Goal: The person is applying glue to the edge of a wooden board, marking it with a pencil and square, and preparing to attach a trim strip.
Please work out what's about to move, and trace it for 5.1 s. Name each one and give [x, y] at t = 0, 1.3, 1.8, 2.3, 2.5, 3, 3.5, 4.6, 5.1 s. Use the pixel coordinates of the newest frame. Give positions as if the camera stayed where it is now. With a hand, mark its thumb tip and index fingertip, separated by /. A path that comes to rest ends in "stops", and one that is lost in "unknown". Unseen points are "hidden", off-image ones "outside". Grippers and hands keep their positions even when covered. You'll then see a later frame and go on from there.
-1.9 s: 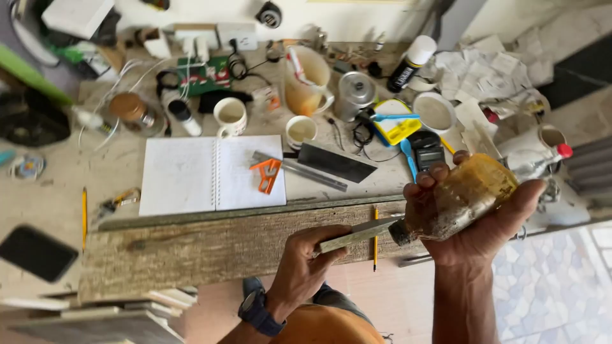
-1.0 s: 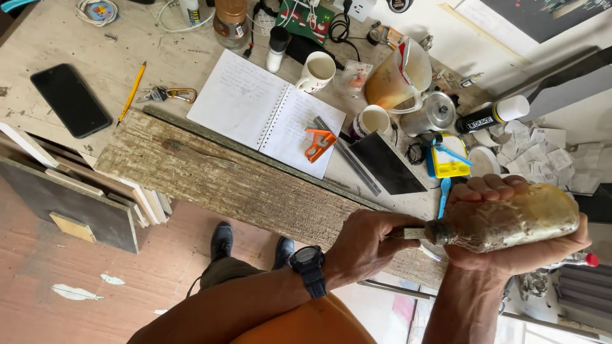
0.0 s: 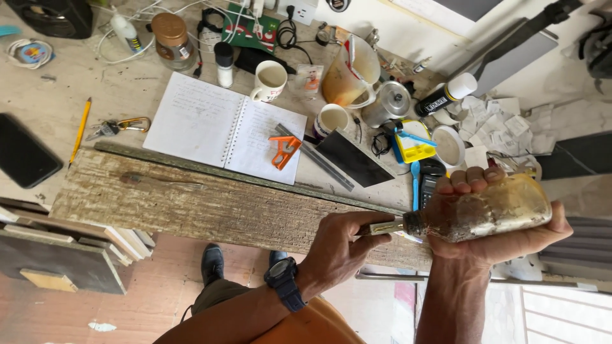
plastic bottle of amber glue: [483, 208] [552, 223] [550, 217] [464, 231] [421, 259] [407, 251] stops
dark laminated chipboard piece: [384, 227] [419, 230] [420, 226] [364, 220] [323, 226] [293, 227] [292, 229] hidden hidden
left hand: [392, 239]/[394, 215] [399, 244]/[404, 221] [397, 240]/[403, 220] [343, 231]/[350, 214] [306, 235]/[309, 221] [278, 231]/[282, 218] [274, 237]/[280, 221] unknown
right hand: [555, 206]/[494, 177] outside/[568, 200] outside/[567, 192] [477, 225]/[465, 216] [433, 253]/[410, 248] [421, 245]/[393, 245] [405, 274]/[403, 295] [362, 263]/[363, 283] [402, 293]/[394, 310]

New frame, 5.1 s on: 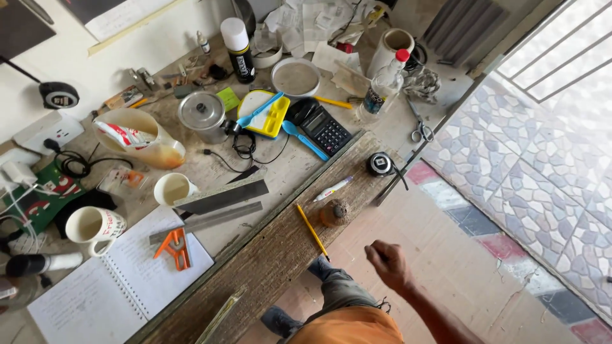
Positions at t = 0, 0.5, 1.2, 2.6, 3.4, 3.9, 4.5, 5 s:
dark laminated chipboard piece: hidden [233, 320] [238, 315] outside outside [236, 301] stops
glue-coated toothbrush: hidden hidden hidden hidden [149, 315] [285, 272] [266, 286] [245, 304]
right hand: [365, 248]/[374, 264] [381, 220]/[385, 233] [384, 271]/[366, 263] outside [175, 316]/[166, 318] [310, 277]/[299, 275] [292, 295]/[277, 290] [271, 316]/[257, 309]

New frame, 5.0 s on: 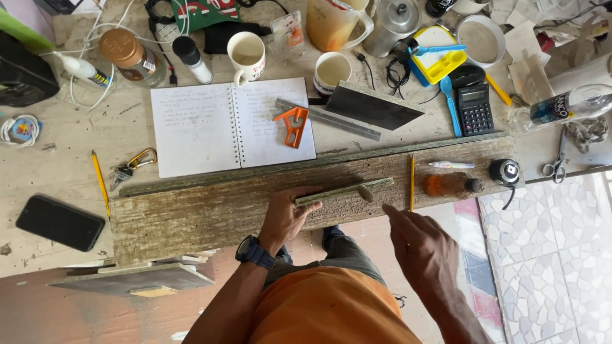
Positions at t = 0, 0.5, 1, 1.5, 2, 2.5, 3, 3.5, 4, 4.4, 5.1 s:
glue-coated toothbrush: [374, 199] [341, 209] [308, 221] [303, 218] [315, 198] [327, 193] [356, 183] [360, 186] [373, 183] [392, 182] [415, 171]
right hand: [394, 222]/[384, 209] [364, 231]/[351, 217] [333, 242]/[319, 229] [328, 236]/[317, 228] [338, 204]/[331, 202] [352, 195]/[348, 193] [375, 184]/[368, 182] [384, 187]/[378, 187] [396, 179]/[389, 178] [412, 179]/[406, 178] [433, 171]/[427, 168]

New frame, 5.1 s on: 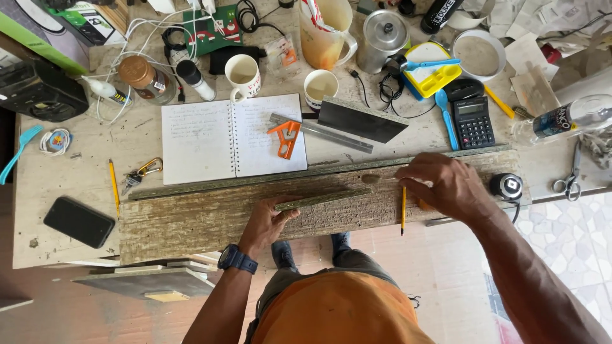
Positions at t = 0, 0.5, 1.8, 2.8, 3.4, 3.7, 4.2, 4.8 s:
glue-coated toothbrush: [384, 179] [389, 184] [399, 194] [282, 216] [285, 220] [378, 199] [410, 181] [388, 175]
left hand: [300, 215]/[302, 200] [297, 215]/[298, 202] [298, 209]/[296, 212] [297, 209]/[299, 197] [293, 210]/[297, 202] [296, 209]/[298, 200] [297, 213]/[298, 196] [194, 250]/[172, 242]
right hand: [402, 179]/[397, 176] [409, 186]/[398, 180] [420, 201]/[416, 197] [301, 226]/[302, 229] [309, 229]/[306, 228] [393, 214]/[390, 203] [368, 207]/[375, 185] [354, 202]/[354, 198]

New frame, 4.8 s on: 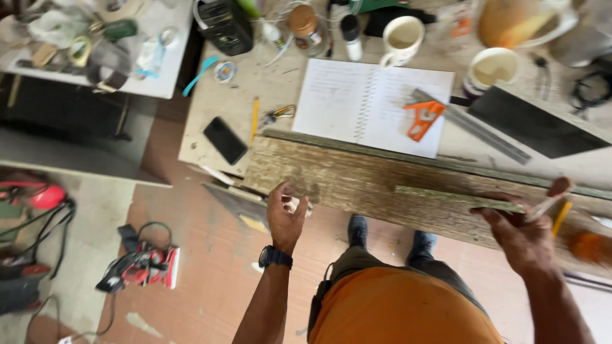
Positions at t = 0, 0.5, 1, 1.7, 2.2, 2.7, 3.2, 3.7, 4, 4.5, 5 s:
dark laminated chipboard piece: [459, 199] [462, 201] [458, 202] [456, 199] [449, 203] [452, 201] [451, 200] [450, 197] [450, 198] [445, 197] [443, 197]
glue-coated toothbrush: [549, 199] [550, 201] [555, 204] [552, 203] [550, 205] [551, 203] [550, 203] [549, 203] [549, 204] [555, 203] [570, 213]
left hand: [305, 197]/[289, 183] [268, 180]/[284, 144] [273, 177]/[308, 150] [282, 175]/[322, 147] [332, 160]/[325, 134] [346, 163]/[328, 138] [332, 188]/[355, 165] [371, 216]/[352, 187] [369, 211]/[354, 181] [366, 213]/[367, 232] [402, 203]/[391, 172]
right hand: [485, 213]/[487, 209] [485, 214]/[485, 199] [488, 218]/[501, 205] [487, 217]/[495, 203] [487, 219]/[491, 203] [486, 219]/[494, 202] [482, 217]/[489, 202] [482, 215]/[508, 211] [484, 213]/[477, 213] [490, 215]/[497, 200] [497, 213]/[507, 192]

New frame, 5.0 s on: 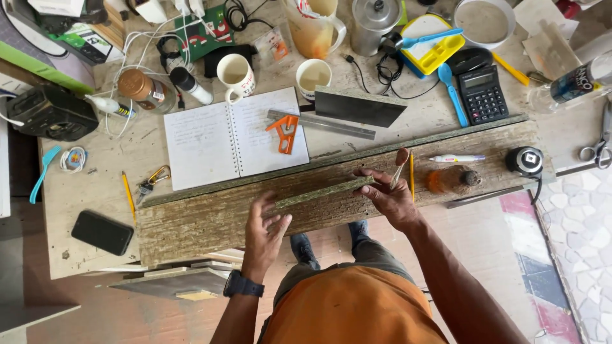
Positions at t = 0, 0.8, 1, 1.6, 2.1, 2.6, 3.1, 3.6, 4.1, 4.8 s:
plastic bottle of amber glue: [452, 179] [452, 179] [452, 179] [452, 179] [452, 179] [452, 179] [452, 179] [452, 179] [472, 156] [289, 173]
dark laminated chipboard piece: [323, 193] [459, 66] [478, 61] [428, 102] [430, 98] [421, 100] stops
dark laminated chipboard piece: [359, 107] [359, 107] [359, 107] [356, 115] [322, 157] [311, 201] [307, 203] [313, 193] [327, 192] [316, 191]
glue-coated toothbrush: [399, 167] outside outside [522, 86] [528, 83] [582, 84] [513, 156] [450, 186] stops
left hand: [289, 216]/[270, 192] [392, 77]/[381, 43] [362, 83]/[337, 44] [338, 111]/[335, 100] [289, 174]/[287, 161] [288, 216]/[283, 205] [296, 217]/[295, 203] [296, 212]/[289, 198] [298, 212]/[295, 200] [294, 209]/[290, 202]
right hand: [361, 188]/[361, 168] [513, 66]/[526, 44] [525, 75]/[529, 69] [464, 109]/[467, 100] [467, 111]/[471, 91] [524, 107]/[536, 92] [493, 178]/[501, 174] [435, 208]/[466, 169] [474, 198]/[495, 154] [297, 143]/[257, 159]

